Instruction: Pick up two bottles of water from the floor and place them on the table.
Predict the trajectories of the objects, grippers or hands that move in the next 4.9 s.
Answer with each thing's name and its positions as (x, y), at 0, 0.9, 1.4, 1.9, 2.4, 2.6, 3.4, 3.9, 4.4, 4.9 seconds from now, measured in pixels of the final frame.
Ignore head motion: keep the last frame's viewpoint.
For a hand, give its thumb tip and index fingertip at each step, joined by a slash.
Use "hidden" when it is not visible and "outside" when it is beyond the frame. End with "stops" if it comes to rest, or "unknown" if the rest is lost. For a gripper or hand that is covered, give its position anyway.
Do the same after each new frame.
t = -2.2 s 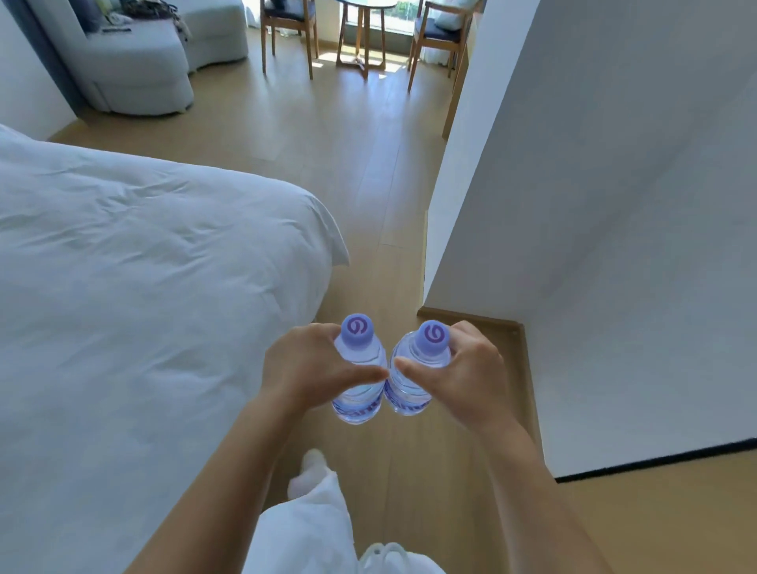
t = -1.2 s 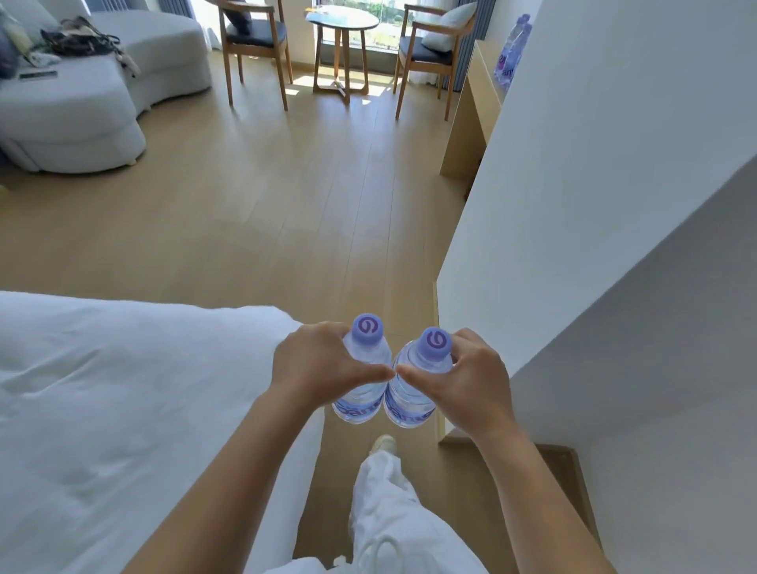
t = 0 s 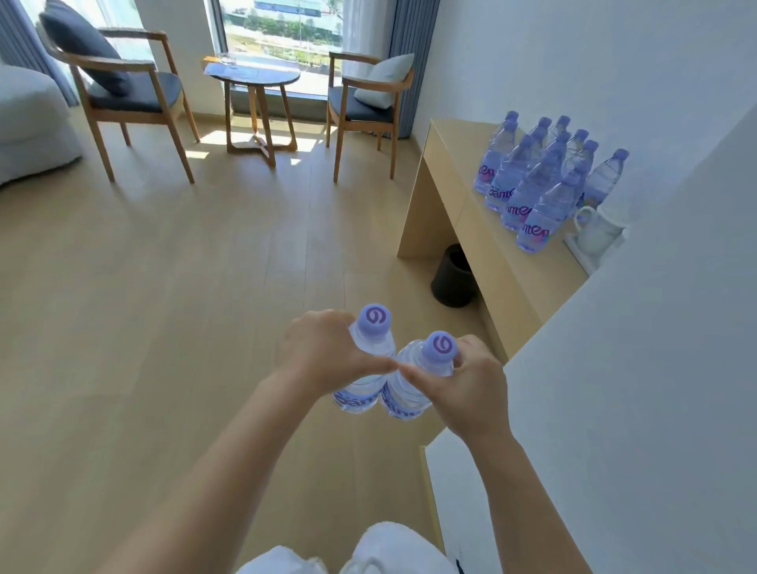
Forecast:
clear water bottle with purple cap: (365, 360) (407, 152) (424, 106) (467, 102) (516, 101) (539, 101) (568, 133) (561, 135) (561, 135) hidden
clear water bottle with purple cap: (418, 376) (434, 149) (442, 117) (487, 108) (541, 103) (563, 105) (590, 146) (594, 148) (594, 148) hidden
left hand: (400, 357)/(354, 347) (422, 145)/(401, 148) (431, 102)/(418, 103) (473, 102)/(465, 100) (521, 104)/(517, 103) (544, 104)/(540, 105) (580, 137)/(572, 138) (592, 104)/(596, 111) (549, 122)/(564, 137) (454, 221)/(460, 236)
right hand: (397, 360)/(429, 360) (426, 140)/(441, 135) (441, 108)/(450, 109) (486, 98)/(491, 99) (543, 93)/(546, 97) (567, 94)/(571, 99) (602, 142)/(601, 136) (589, 112)/(596, 122) (541, 133)/(550, 145) (434, 233)/(432, 251)

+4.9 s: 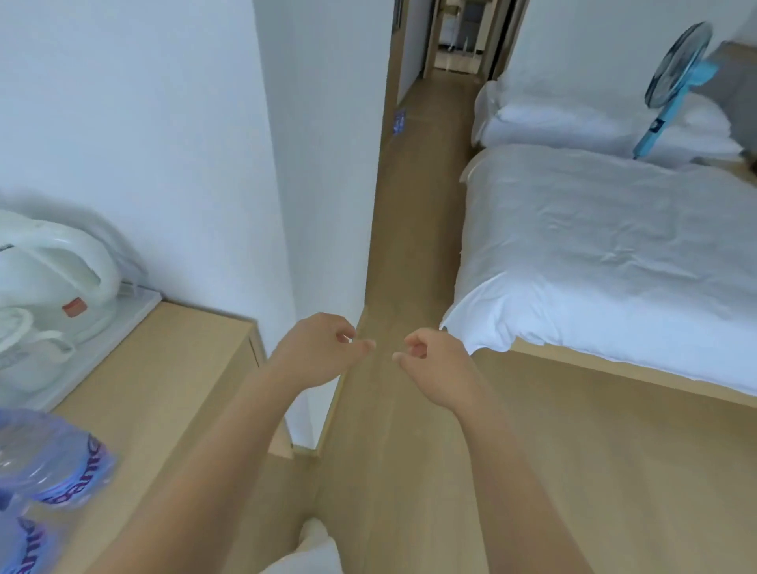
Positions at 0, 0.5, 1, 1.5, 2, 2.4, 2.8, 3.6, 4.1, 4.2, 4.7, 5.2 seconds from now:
left hand: (373, 337)/(357, 343) (423, 229)/(415, 239) (431, 199)/(434, 200) (455, 150)/(451, 154) (445, 116)/(443, 120) (445, 103)/(441, 108) (458, 88)/(455, 93) (450, 70)/(447, 73) (447, 68)/(444, 71) (448, 65)/(445, 69) (447, 59)/(444, 63) (438, 53)/(436, 54)
right hand: (394, 349)/(402, 338) (442, 246)/(452, 252) (454, 201)/(460, 204) (474, 153)/(477, 156) (461, 123)/(464, 126) (458, 111)/(460, 115) (472, 93)/(474, 97) (459, 76)/(460, 79) (455, 69)/(456, 72) (456, 67)/(457, 70) (454, 60)/(455, 63) (444, 53)/(444, 56)

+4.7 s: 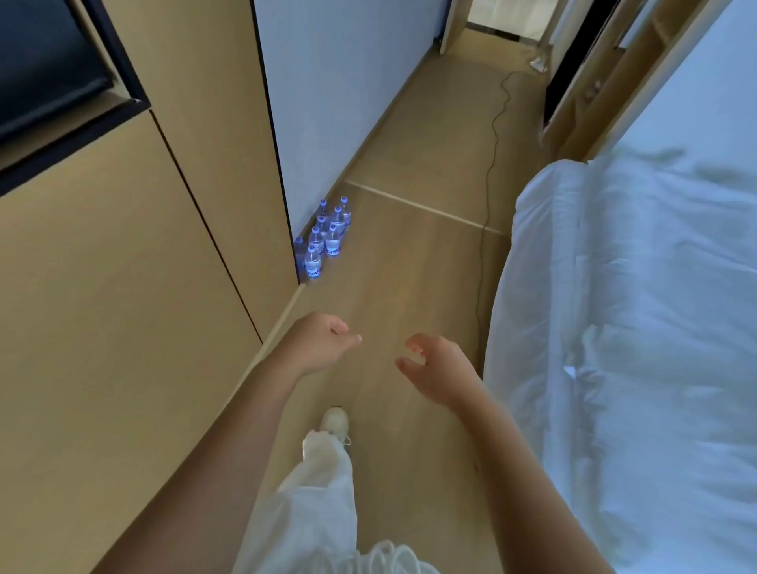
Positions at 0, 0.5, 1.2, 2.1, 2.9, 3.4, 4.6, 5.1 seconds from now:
clear water bottle with purple cap: (338, 221) (338, 221) (338, 221) (338, 221) (338, 219) (347, 207) (401, 118) (372, 221)
clear water bottle with purple cap: (344, 211) (344, 211) (344, 211) (344, 211) (343, 210) (355, 197) (375, 111) (315, 187)
left hand: (359, 331)/(349, 330) (367, 185)/(357, 191) (404, 129)/(398, 136) (362, 176)/(347, 185) (346, 216)/(329, 219) (354, 203)/(339, 207) (395, 101)/(384, 110) (353, 204)/(356, 213)
right hand: (396, 353)/(404, 340) (392, 195)/(396, 192) (414, 124)/(413, 130) (375, 161)/(374, 166) (347, 215)/(338, 207) (356, 200)/(351, 198) (384, 112)/(365, 116) (332, 185)/(300, 199)

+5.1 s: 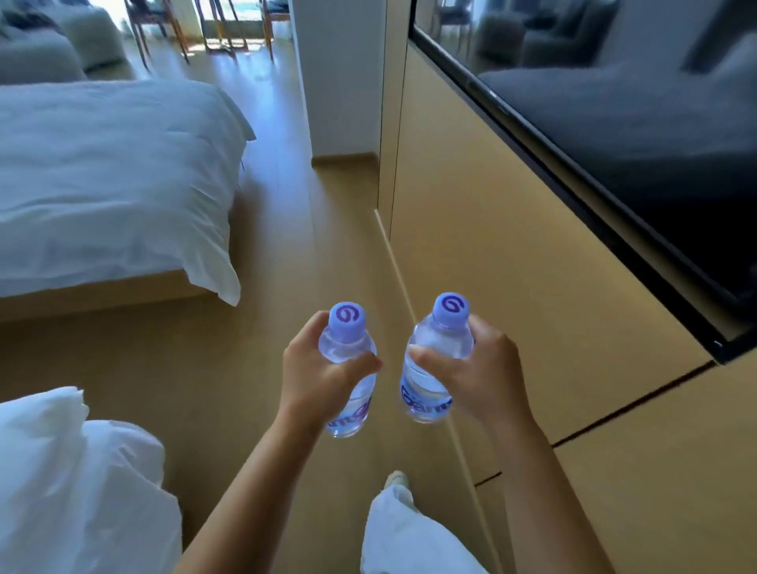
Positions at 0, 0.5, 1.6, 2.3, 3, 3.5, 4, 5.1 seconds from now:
clear water bottle with purple cap: (348, 370) (323, 186) (231, 71) (225, 30) (219, 4) outside outside outside
clear water bottle with purple cap: (435, 359) (385, 189) (266, 72) (253, 36) (242, 9) outside outside outside
left hand: (378, 361)/(360, 340) (343, 165)/(325, 168) (245, 62)/(234, 62) (236, 24)/(227, 23) (229, 2)/outside outside outside outside
right hand: (408, 346)/(434, 337) (368, 186)/(383, 182) (256, 70)/(267, 69) (244, 35)/(253, 35) (235, 8)/(242, 8) outside outside outside

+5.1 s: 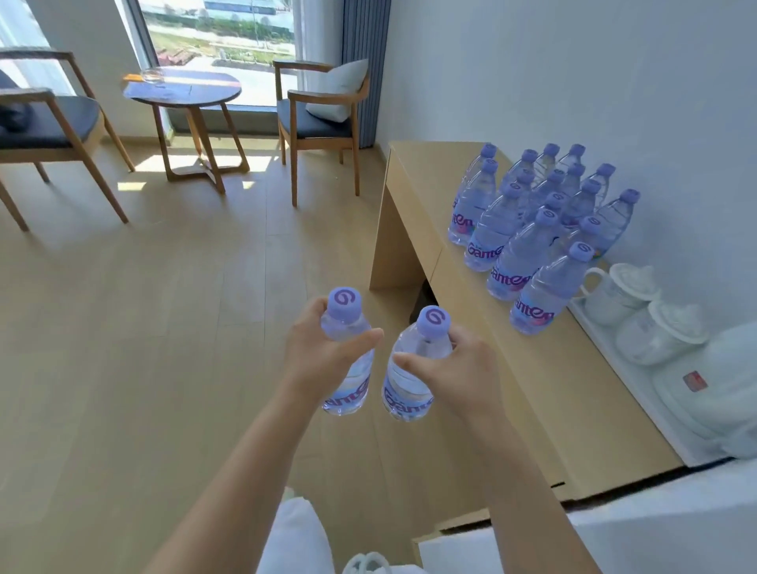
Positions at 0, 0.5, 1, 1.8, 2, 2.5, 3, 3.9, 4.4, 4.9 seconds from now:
clear water bottle with purple cap: (347, 353) (333, 174) (385, 129) (492, 116) (511, 123) (516, 130) (507, 132) hidden hidden hidden
clear water bottle with purple cap: (418, 363) (384, 192) (419, 145) (492, 147) (505, 145) (507, 150) (502, 144) hidden hidden hidden
left hand: (380, 333)/(358, 316) (357, 173)/(348, 167) (405, 133)/(399, 135) (505, 140)/(509, 135) (521, 148)/(524, 147) (521, 155)/(530, 157) (477, 172)/(486, 177) (326, 256)/(347, 275) (354, 405)/(380, 441) outside
right hand: (397, 352)/(416, 344) (377, 185)/(392, 184) (413, 139)/(426, 142) (492, 147)/(502, 149) (504, 150)/(510, 147) (507, 153)/(521, 154) (473, 144)/(497, 154) (293, 253)/(291, 282) (303, 394)/(291, 449) outside

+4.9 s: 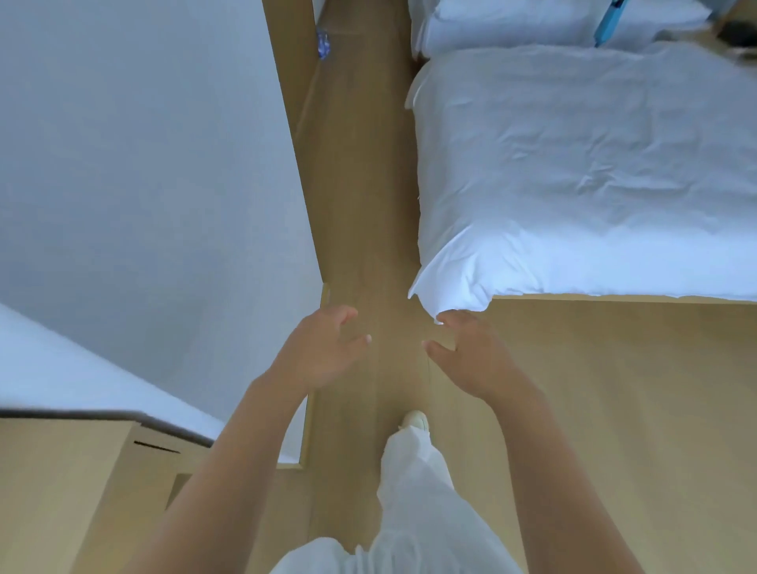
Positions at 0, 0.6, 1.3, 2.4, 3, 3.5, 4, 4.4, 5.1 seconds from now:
left hand: (367, 330)/(356, 307) (402, 152)/(390, 149) (372, 56)/(367, 58) outside outside outside outside outside outside
right hand: (425, 335)/(435, 311) (458, 153)/(461, 146) (401, 61)/(407, 61) outside outside outside outside outside outside

